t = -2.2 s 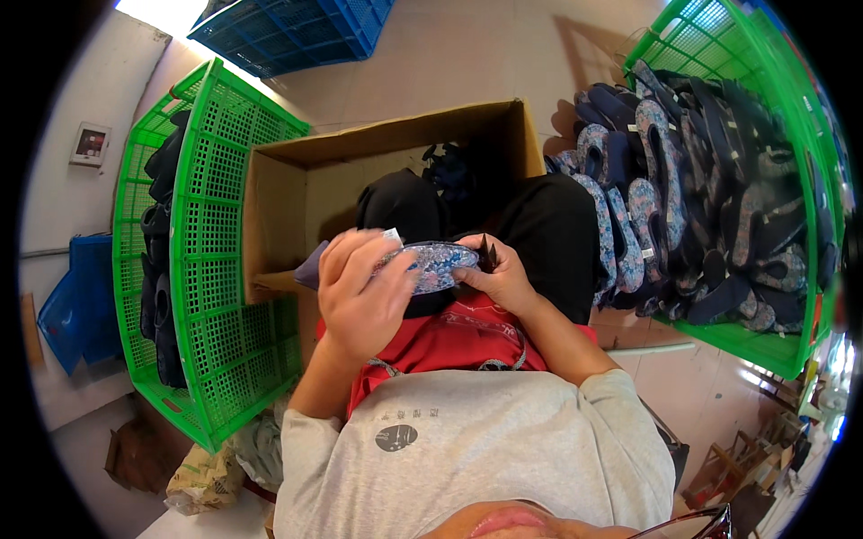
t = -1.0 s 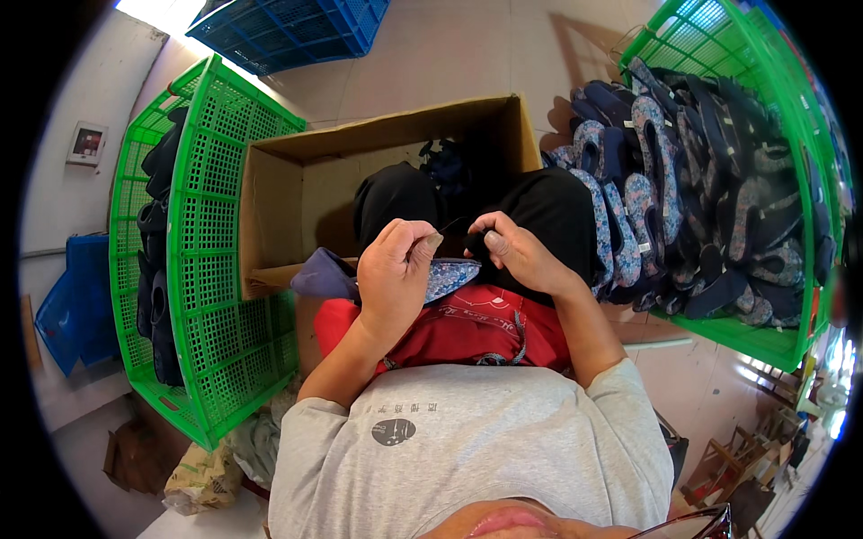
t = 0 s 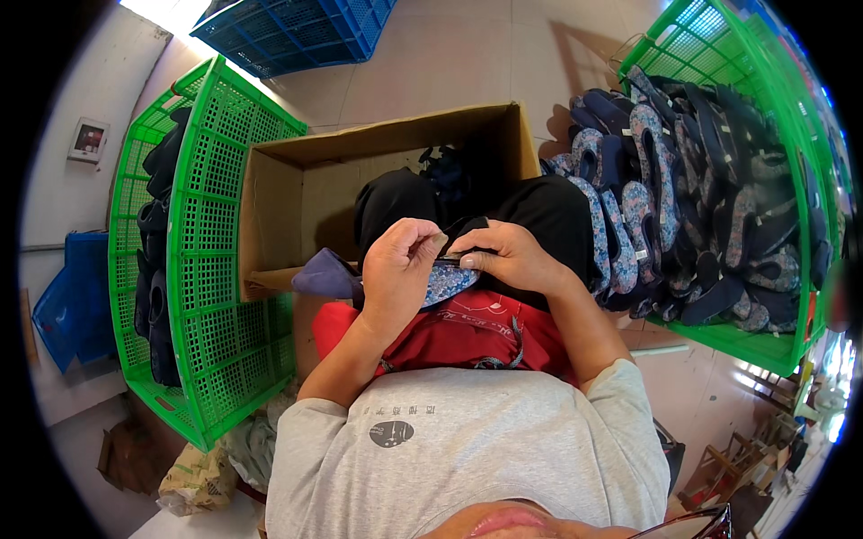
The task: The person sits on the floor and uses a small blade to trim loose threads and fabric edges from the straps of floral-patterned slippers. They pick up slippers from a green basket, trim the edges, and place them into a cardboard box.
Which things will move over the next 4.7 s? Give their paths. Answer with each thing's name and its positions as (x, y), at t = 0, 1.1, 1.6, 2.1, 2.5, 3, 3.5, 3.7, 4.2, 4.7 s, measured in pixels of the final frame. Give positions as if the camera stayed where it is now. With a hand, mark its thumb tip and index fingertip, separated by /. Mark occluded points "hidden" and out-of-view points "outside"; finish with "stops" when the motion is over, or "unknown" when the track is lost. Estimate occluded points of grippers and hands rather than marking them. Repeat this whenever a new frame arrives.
navy slipper with floral lining: (434, 282) (392, 260) (515, 193) (419, 269) (414, 260) (410, 236) (402, 231) (400, 231) (399, 241) (399, 239)
black thread snips: (456, 259) (480, 257) hidden hidden hidden hidden (418, 185) (415, 183) (427, 208) hidden
left hand: (442, 235)/(435, 236) (409, 283)/(405, 275) (517, 208)/(507, 198) (399, 267)/(397, 266) (386, 258)/(373, 261) (381, 236)/(376, 219) (383, 248)/(384, 245) (381, 249)/(382, 245) (392, 268)/(381, 258) (397, 268)/(378, 272)
right hand: (463, 264)/(456, 253) (460, 270)/(455, 261) (560, 208)/(568, 189) (417, 306)/(418, 286) (396, 284)/(411, 273) (388, 233)/(402, 230) (393, 204)/(401, 204) (391, 204)/(400, 205) (397, 218)/(410, 222) (398, 219)/(413, 222)

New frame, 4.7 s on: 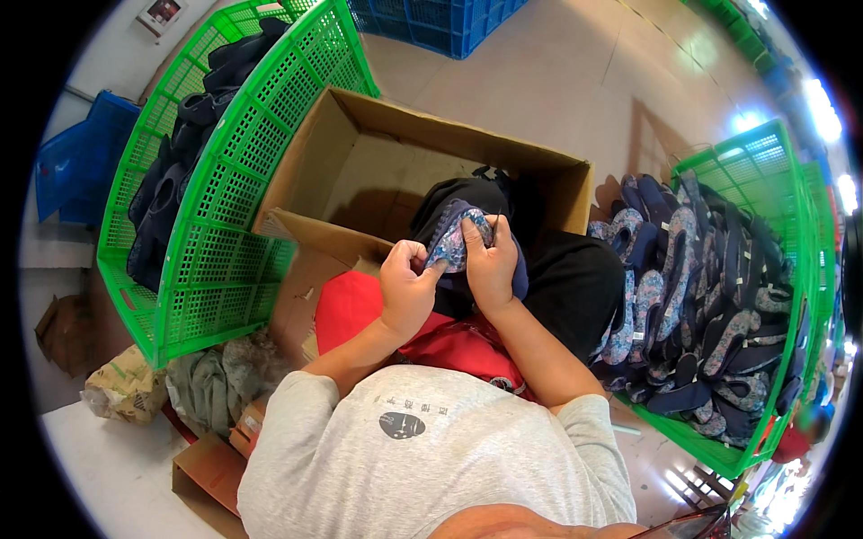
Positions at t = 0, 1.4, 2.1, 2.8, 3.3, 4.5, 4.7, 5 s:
navy slipper with floral lining: (458, 240) (468, 252) (443, 245) (431, 247) (431, 246) (450, 250) (452, 248) (464, 233)
black thread snips: hidden hidden hidden (510, 264) (516, 261) (538, 254) (556, 247) (539, 256)
left hand: (443, 265)/(425, 262) (444, 234)/(447, 215) (416, 202)/(413, 205) (371, 178)/(395, 157) (387, 182)/(393, 155) (373, 177)/(384, 174) (364, 178)/(382, 167) (357, 181)/(375, 152)
right hand: (467, 221)/(477, 231) (485, 271)/(484, 245) (467, 264)/(462, 245) (486, 277)/(486, 264) (497, 269)/(494, 257) (524, 243)/(509, 244) (541, 239)/(529, 234) (530, 252)/(518, 256)

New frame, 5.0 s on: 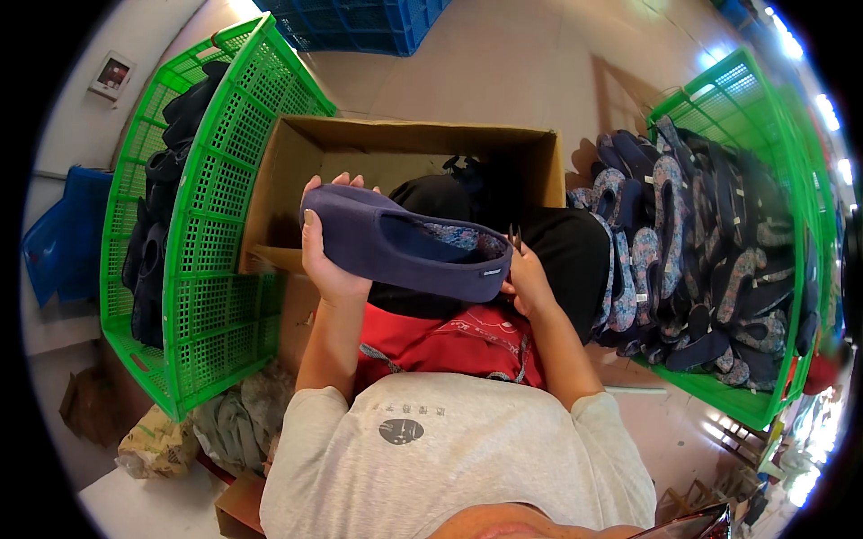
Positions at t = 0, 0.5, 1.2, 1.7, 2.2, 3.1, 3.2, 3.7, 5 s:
navy slipper with floral lining: (405, 247) (414, 245) (217, 201) (91, 284) hidden hidden hidden hidden hidden
navy slipper with floral lining: (604, 267) hidden hidden hidden hidden (583, 260) (585, 264) (582, 262) (420, 305)
black thread snips: (515, 240) (514, 242) (513, 244) (526, 243) (648, 268) (613, 300) (608, 303) (594, 315) (514, 238)
left hand: (307, 212)/(319, 179) (345, 199)/(349, 185) (231, 221)/(242, 208) (330, 335)/(383, 295) (475, 521)/(540, 510) (473, 509)/(489, 481) (481, 519)/(510, 489) (472, 516)/(516, 497) (453, 288)/(458, 260)
right hand: (505, 237)/(494, 244) (527, 232)/(513, 224) (526, 226)/(516, 229) (525, 229)/(517, 229) (654, 256)/(648, 248) (590, 316)/(594, 314) (590, 314)/(593, 314) (583, 305)/(587, 309) (497, 242)/(485, 237)

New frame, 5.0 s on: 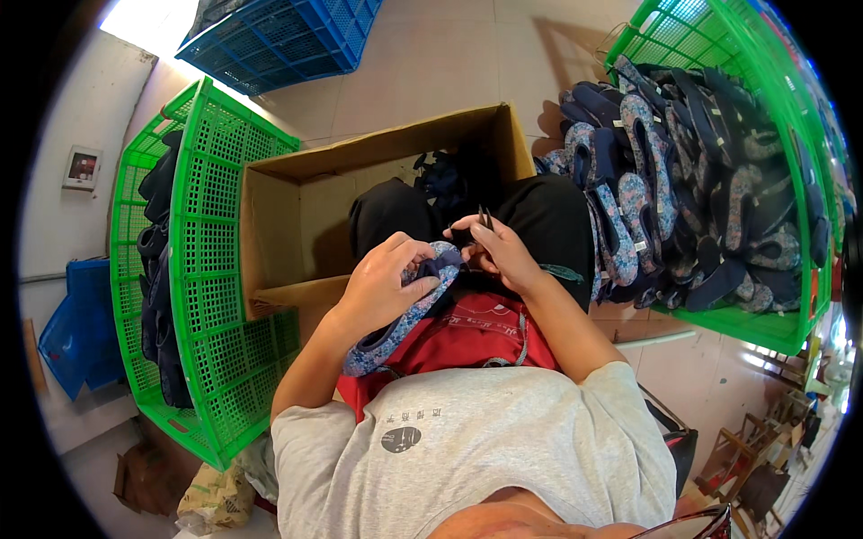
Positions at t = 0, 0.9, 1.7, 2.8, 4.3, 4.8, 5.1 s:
navy slipper with floral lining: (405, 310) (401, 313) (373, 309) (372, 307) (373, 308) (373, 308) (393, 320)
black thread snips: (485, 221) (518, 218) (454, 262) (455, 262) (484, 257) (500, 246) (509, 241)
left hand: (432, 286)/(430, 258) (422, 279)/(417, 250) (426, 270)/(421, 267) (432, 267)/(429, 266) (433, 269)/(430, 268) (430, 274)/(434, 259) (423, 269)/(444, 256)
right hand: (468, 230)/(457, 227) (494, 227)/(487, 215) (455, 271)/(460, 259) (458, 265)/(463, 263) (470, 269)/(473, 251) (475, 257)/(482, 250) (487, 260)/(493, 248)

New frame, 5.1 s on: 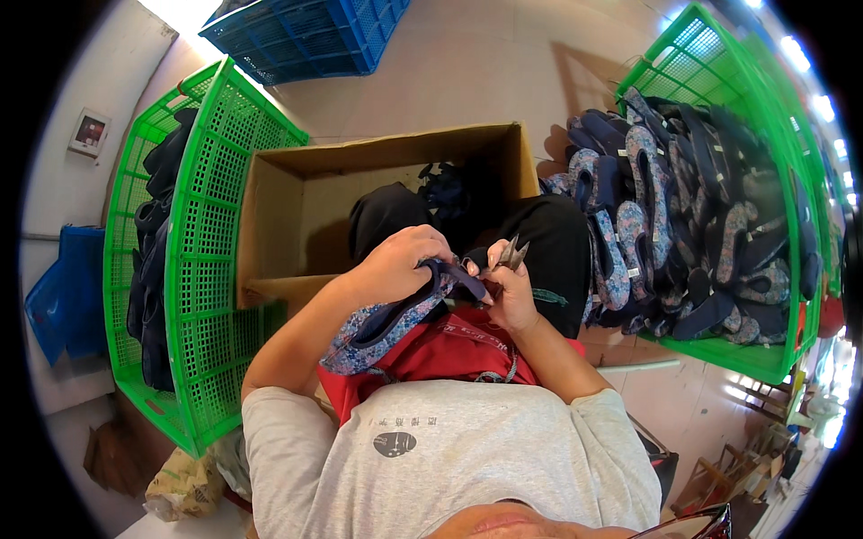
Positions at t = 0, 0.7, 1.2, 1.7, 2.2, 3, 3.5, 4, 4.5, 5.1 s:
black thread snips: (511, 255) (557, 240) (469, 286) (468, 277) (466, 272) (467, 270) (466, 265) (472, 262) (463, 263) (457, 264)
left hand: (425, 273)/(447, 263) (455, 270)/(446, 270) (466, 250)/(462, 256) (470, 252)/(466, 257) (471, 247)/(467, 253) (472, 246)/(468, 252) (466, 221)/(464, 230) (425, 230)/(424, 222) (433, 267)/(430, 265) (436, 267)/(433, 265)
right hand: (488, 271)/(495, 259) (540, 240)/(534, 228) (480, 286)/(472, 288) (467, 273)/(465, 282) (465, 267)/(465, 277) (464, 265)/(468, 275) (471, 264)/(470, 274) (478, 262)/(474, 270) (466, 270)/(468, 263) (462, 272)/(469, 262)

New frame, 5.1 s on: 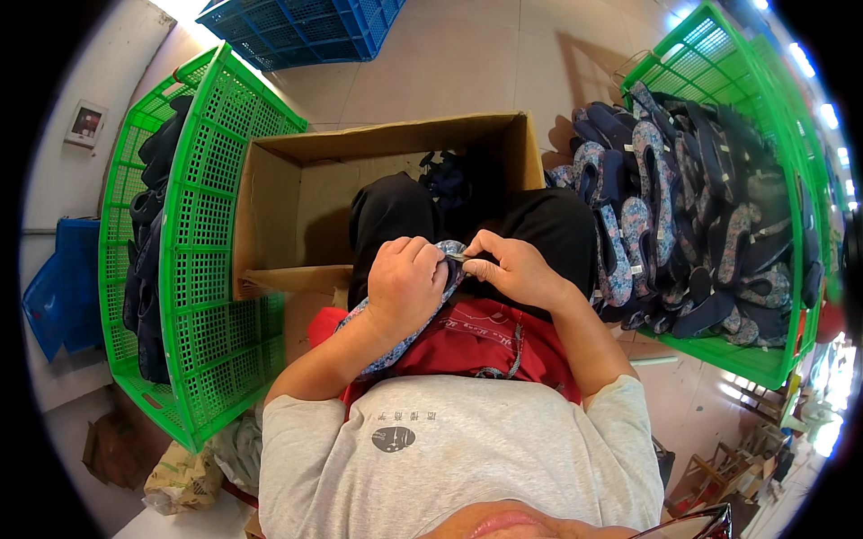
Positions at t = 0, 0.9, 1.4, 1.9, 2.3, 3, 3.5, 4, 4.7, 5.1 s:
navy slipper with floral lining: (409, 313) (403, 303) (409, 287) (404, 313) (402, 320) (393, 272) (401, 266) (408, 268) (407, 276) (404, 276)
black thread snips: (461, 259) (452, 216) (447, 200) (458, 259) (450, 256) (456, 253) (459, 263) stops
left hand: (439, 262)/(437, 260) (430, 229)/(428, 217) (411, 219)/(422, 192) (403, 267)/(416, 246) (414, 275)/(424, 276) (372, 242)/(381, 213) (422, 228)/(418, 224) (380, 249)/(377, 237) (375, 267)/(362, 269) (358, 252)/(353, 253)
right hand: (467, 268)/(474, 257) (439, 237)/(451, 198) (453, 217)/(450, 201) (457, 274)/(449, 262) (435, 285)/(431, 279) (433, 264)/(430, 260) (432, 281)/(441, 267) (438, 275)/(448, 267) stops

